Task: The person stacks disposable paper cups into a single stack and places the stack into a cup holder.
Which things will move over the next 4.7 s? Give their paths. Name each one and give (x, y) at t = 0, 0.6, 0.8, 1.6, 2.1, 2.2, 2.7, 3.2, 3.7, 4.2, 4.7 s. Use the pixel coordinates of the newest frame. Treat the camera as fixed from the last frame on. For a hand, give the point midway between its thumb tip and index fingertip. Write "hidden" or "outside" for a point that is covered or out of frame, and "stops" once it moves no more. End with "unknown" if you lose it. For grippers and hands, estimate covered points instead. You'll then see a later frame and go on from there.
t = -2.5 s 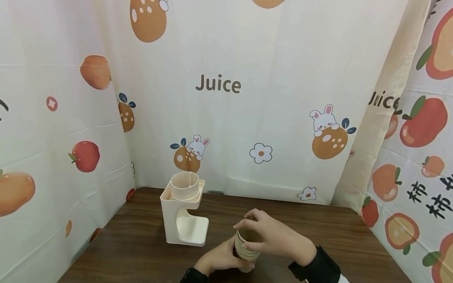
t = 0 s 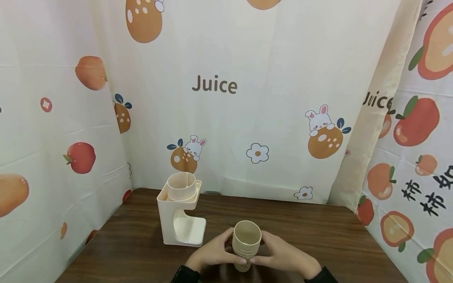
stack of beige paper cups: (246, 244) (242, 235) (239, 229) (224, 205) (212, 187) (209, 184) (193, 166) (181, 158) (177, 162) (180, 170) (181, 174)
left hand: (245, 248) (241, 236) (239, 232) (220, 210) (208, 193) (205, 189) (189, 172) (178, 161) (175, 163) (177, 173) (176, 175)
right hand: (250, 249) (244, 238) (242, 233) (231, 208) (219, 190) (216, 186) (201, 168) (189, 159) (187, 165) (188, 169) (188, 171)

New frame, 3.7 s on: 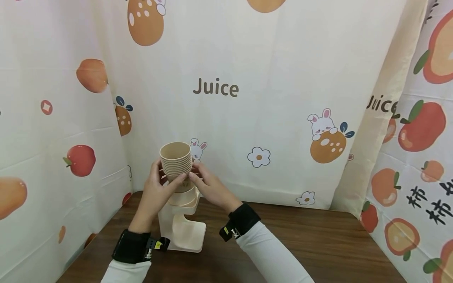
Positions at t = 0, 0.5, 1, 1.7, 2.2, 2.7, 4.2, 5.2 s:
stack of beige paper cups: (177, 166) (180, 173) (180, 178) (180, 180) (181, 182) stops
left hand: (174, 167) (177, 176) (176, 179) (174, 178) (174, 181) (175, 184) (170, 194) (202, 216)
right hand: (187, 169) (188, 173) (188, 175) (188, 177) (188, 181) (189, 184) (200, 195) (240, 219)

